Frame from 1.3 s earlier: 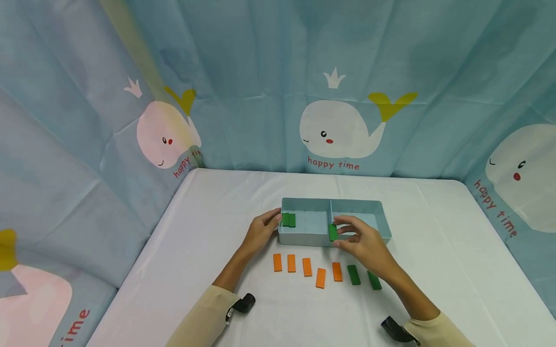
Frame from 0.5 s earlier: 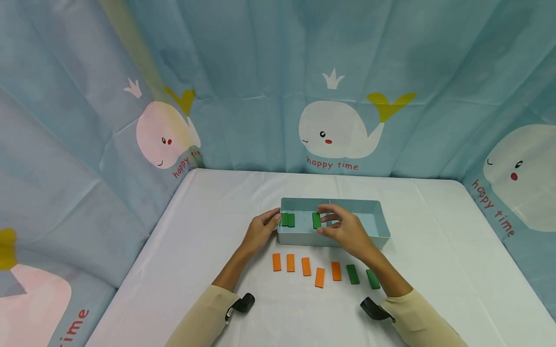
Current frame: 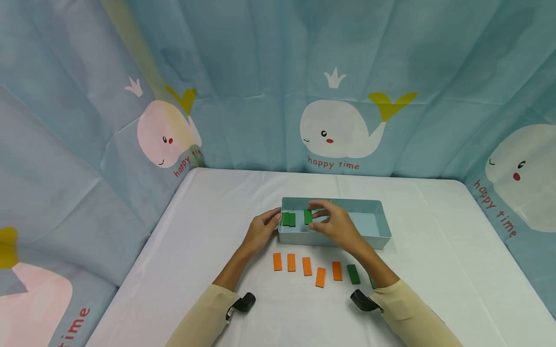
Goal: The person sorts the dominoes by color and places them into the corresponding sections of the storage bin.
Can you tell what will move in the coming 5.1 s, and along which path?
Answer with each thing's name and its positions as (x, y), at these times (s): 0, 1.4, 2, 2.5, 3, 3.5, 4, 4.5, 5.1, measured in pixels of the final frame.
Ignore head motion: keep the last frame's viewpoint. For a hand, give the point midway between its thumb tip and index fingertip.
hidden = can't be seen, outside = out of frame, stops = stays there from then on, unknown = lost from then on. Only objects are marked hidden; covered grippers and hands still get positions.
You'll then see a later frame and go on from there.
right hand: (303, 216) (292, 215) (292, 216) (290, 215) (293, 212) (300, 216) (310, 221) (321, 229) (336, 238)

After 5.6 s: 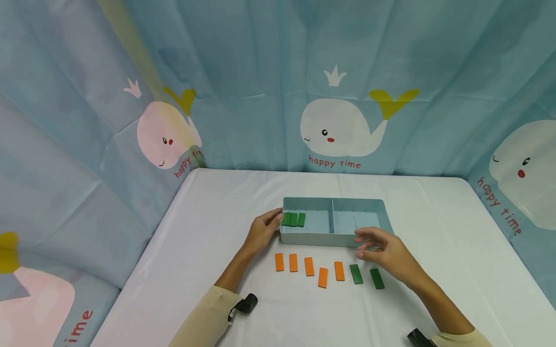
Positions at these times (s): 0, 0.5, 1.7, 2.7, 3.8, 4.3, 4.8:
green domino: (377, 279) (377, 279) (377, 279) (376, 277) (365, 264) (356, 257) (345, 248)
right hand: (352, 245) (364, 253) (370, 278) (370, 279) (360, 265) (352, 258) (341, 248)

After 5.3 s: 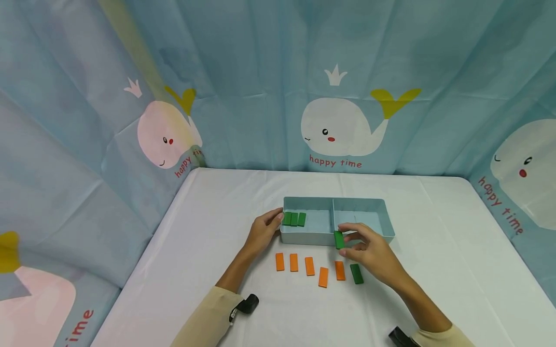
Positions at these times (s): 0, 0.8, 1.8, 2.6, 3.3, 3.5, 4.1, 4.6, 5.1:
green domino: (340, 240) (329, 229) (317, 219) (307, 216) stops
right hand: (335, 241) (324, 231) (311, 218) (302, 215) (300, 215) (301, 214) (302, 214) (301, 214) (307, 218)

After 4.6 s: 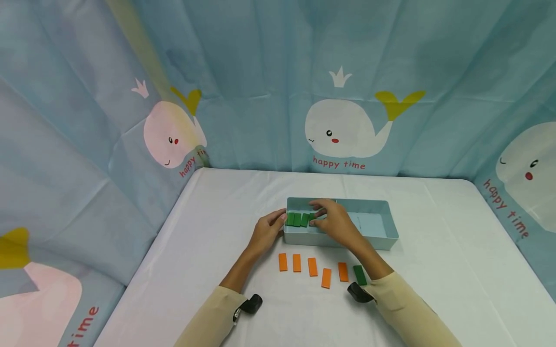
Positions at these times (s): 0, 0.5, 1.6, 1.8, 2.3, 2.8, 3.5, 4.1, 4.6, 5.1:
right hand: (305, 215) (310, 218) (329, 239) (334, 243) (345, 252) (351, 265) (352, 274) (352, 277) (351, 276) (348, 273)

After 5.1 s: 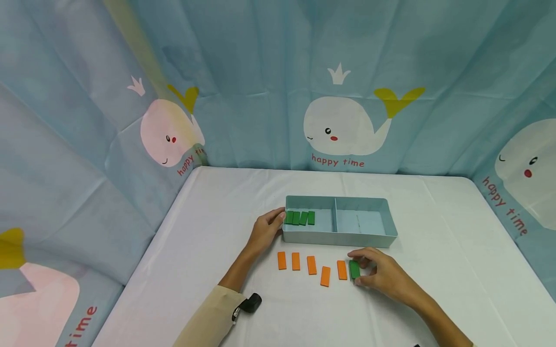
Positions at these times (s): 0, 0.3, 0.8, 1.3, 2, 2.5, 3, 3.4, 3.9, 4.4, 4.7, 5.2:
green domino: (354, 269) (352, 264) (348, 255) (343, 244) (329, 231) (317, 223) (309, 219) (304, 217) (298, 219) (294, 221) (291, 223) (290, 227)
right hand: (347, 272) (345, 267) (342, 257) (336, 246) (322, 233) (311, 224) (301, 220) (296, 217) (290, 218) (288, 222) stops

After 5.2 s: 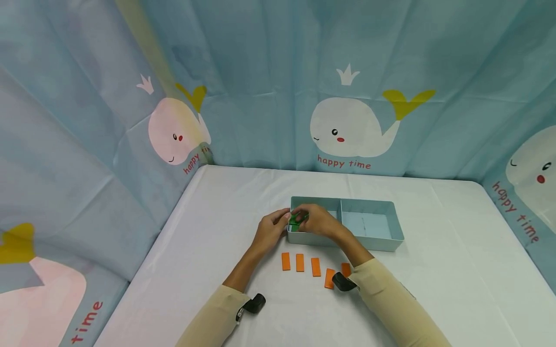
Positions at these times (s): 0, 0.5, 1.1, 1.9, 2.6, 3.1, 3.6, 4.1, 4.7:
right hand: (290, 223) (289, 219) (296, 216) (306, 223) (322, 237) (330, 244) (336, 251) (341, 260) (339, 270)

